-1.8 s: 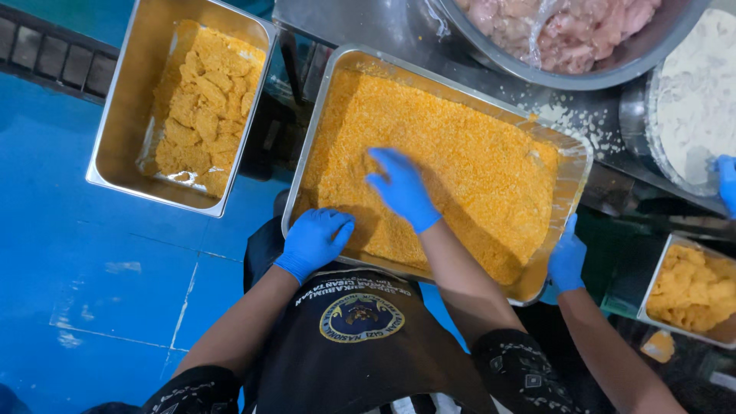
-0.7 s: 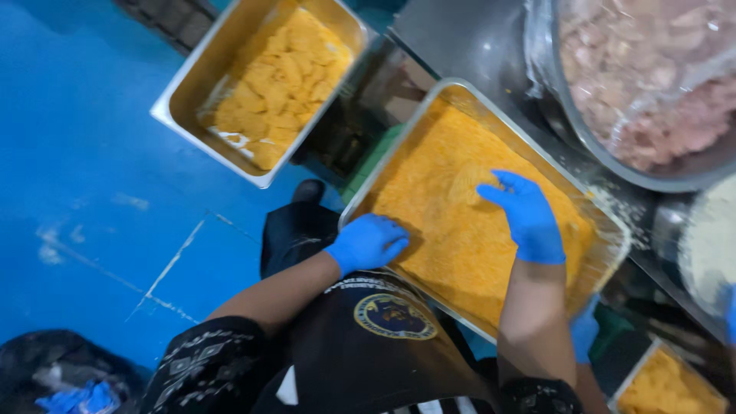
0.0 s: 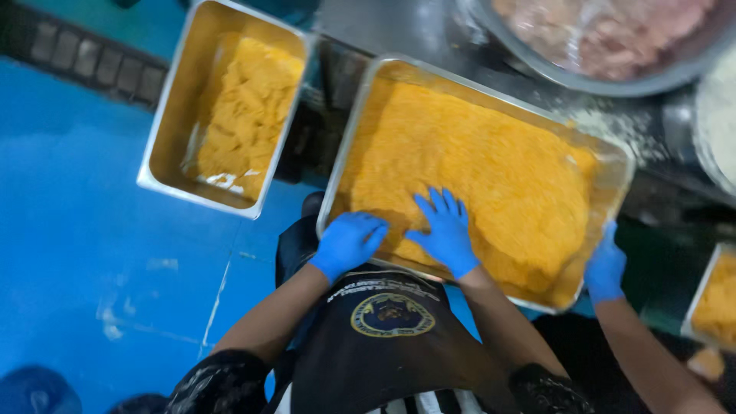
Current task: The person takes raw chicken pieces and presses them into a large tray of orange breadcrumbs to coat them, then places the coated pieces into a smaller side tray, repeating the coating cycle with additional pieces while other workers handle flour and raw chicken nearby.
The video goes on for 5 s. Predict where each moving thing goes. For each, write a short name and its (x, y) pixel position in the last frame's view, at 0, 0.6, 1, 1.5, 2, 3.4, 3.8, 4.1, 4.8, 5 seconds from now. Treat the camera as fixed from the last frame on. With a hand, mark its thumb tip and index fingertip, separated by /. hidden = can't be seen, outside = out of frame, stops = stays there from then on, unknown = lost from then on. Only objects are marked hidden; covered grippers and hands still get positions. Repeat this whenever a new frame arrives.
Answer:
breaded chicken piece: hidden hidden hidden (495, 207) (441, 176) (437, 179) (436, 177) (436, 174) (435, 167) (448, 172)
right hand: (408, 231)/(417, 198) (511, 240)/(528, 223) (532, 230)/(582, 218) (518, 221)/(522, 207) (462, 216)/(455, 205) (447, 189)/(459, 173) (440, 217)/(446, 209) (412, 197)/(442, 161) (433, 185)/(442, 162) (456, 174)/(463, 162)

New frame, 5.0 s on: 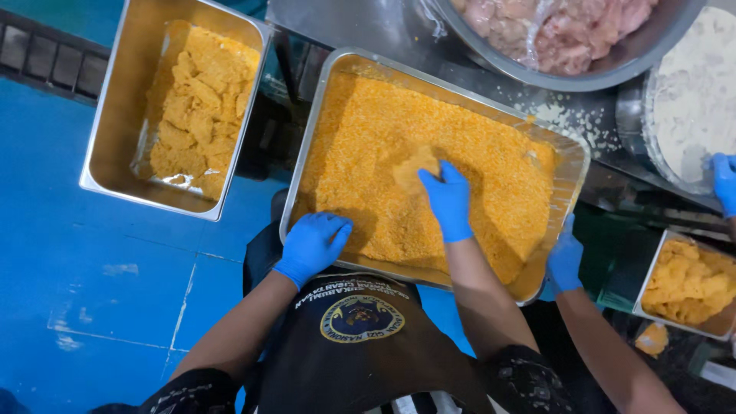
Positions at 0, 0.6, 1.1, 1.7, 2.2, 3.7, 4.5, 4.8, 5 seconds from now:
breaded chicken piece: (414, 169) (315, 90) (174, 39) stops
breaded chicken piece: hidden hidden hidden hidden (502, 201) (414, 166) stops
left hand: (348, 229)/(347, 226) (348, 233)/(347, 229) (341, 239)/(343, 235) (333, 236)/(337, 233) (338, 236)/(341, 232) (344, 230)/(345, 226) stops
right hand: (422, 172)/(428, 160) (319, 93)/(314, 78) (419, 210)/(417, 201) (522, 203)/(505, 187) (522, 199)/(511, 185) (406, 176)/(429, 154) (435, 201)/(434, 189) (379, 186)/(416, 149) (369, 192)/(397, 149)

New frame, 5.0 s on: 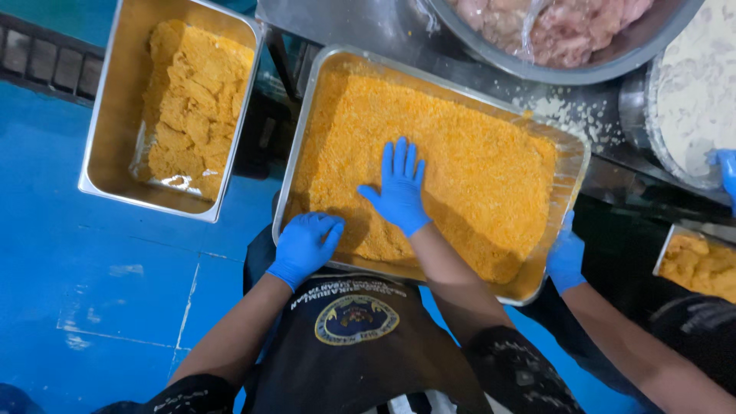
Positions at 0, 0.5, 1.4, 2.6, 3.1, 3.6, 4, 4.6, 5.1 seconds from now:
breaded chicken piece: hidden hidden hidden (530, 165) (525, 164) (528, 157) (524, 152) (402, 163) (405, 163)
right hand: (362, 190)/(390, 146) (401, 161)/(404, 156) (314, 125)/(310, 118) (545, 147)/(530, 150) (521, 164)/(526, 156) (536, 151)/(521, 146) (522, 156)/(529, 151) (439, 190)/(437, 178) (361, 182)/(400, 138)

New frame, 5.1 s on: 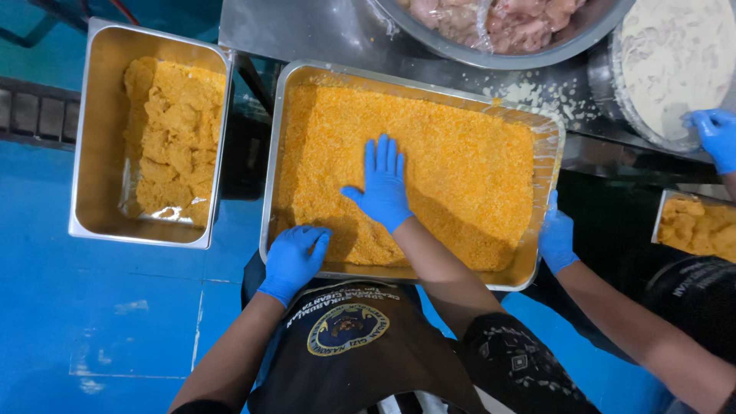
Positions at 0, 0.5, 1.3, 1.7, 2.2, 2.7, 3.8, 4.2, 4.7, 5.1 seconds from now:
breaded chicken piece: (388, 162) (391, 161) (387, 173) (385, 174) (382, 176) (379, 177) (383, 163) hidden hidden hidden
left hand: (326, 238)/(326, 233) (326, 239)/(327, 236) (328, 239)/(327, 235) (328, 239)/(327, 236) (328, 239)/(327, 236) (329, 237)/(328, 235) (332, 247)/(331, 245) (329, 255)/(331, 251) (325, 250)/(328, 246) (329, 234)/(330, 218)
right hand: (346, 187)/(377, 139) (388, 161)/(404, 137) (410, 203)/(410, 193) (363, 192)/(385, 152) (348, 183)/(352, 149) (379, 184)/(385, 170) (379, 172)/(388, 150) (250, 127)/(260, 106) (472, 154)/(507, 140) (422, 193)/(426, 169)

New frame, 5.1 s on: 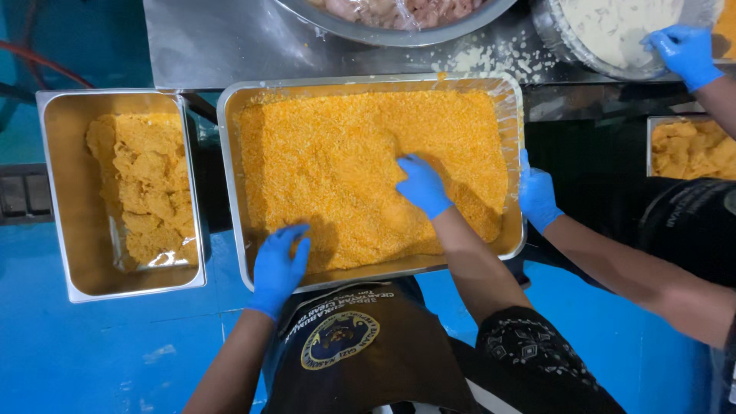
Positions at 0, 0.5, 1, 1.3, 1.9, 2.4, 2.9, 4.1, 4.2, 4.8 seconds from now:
breaded chicken piece: (385, 149) (380, 139) (368, 176) (373, 167) (386, 147) (398, 129) (357, 160) stops
left hand: (309, 241)/(305, 225) (327, 189)/(308, 150) (317, 243)/(308, 216) (316, 252)/(308, 224) (314, 247)/(307, 223) (318, 248)/(310, 226) (317, 251)/(313, 232) stops
right hand: (396, 178)/(395, 153) (370, 145)/(378, 125) (393, 203)/(400, 172) (396, 179)/(399, 158) (376, 167)/(381, 147) (405, 134)/(404, 125) (386, 193)/(398, 165) (360, 156)/(364, 137) (364, 153)/(367, 135) (390, 152)/(389, 143)

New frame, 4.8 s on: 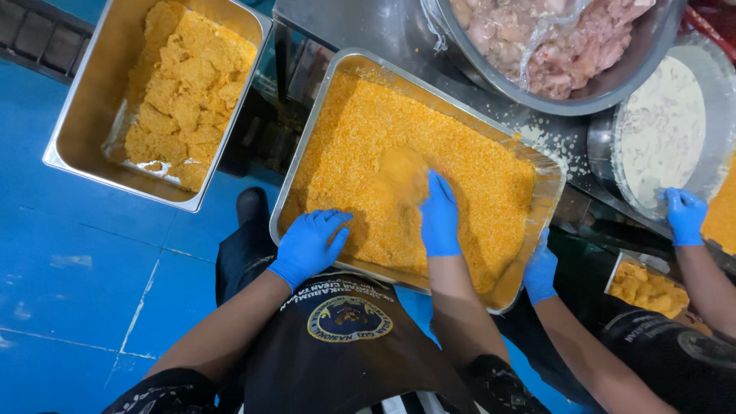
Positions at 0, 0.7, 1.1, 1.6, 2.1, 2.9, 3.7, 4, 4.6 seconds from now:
breaded chicken piece: (401, 167) (405, 167) (407, 167) (436, 163) (200, 18) hidden hidden hidden hidden
left hand: (346, 234)/(349, 216) (346, 231)/(350, 210) (348, 233)/(351, 212) (351, 245)/(357, 230) (358, 229)/(364, 220) (338, 225)/(337, 191) (398, 237)/(398, 185) (360, 225)/(359, 180) (331, 218)/(336, 179)
right hand: (435, 179)/(433, 171) (352, 180)/(365, 144) (403, 165)/(411, 155) (439, 163)/(457, 168) (303, 12)/(303, 13) (407, 158)/(421, 140) (400, 182)/(403, 169) (388, 170)/(390, 164) (334, 137)/(337, 117)

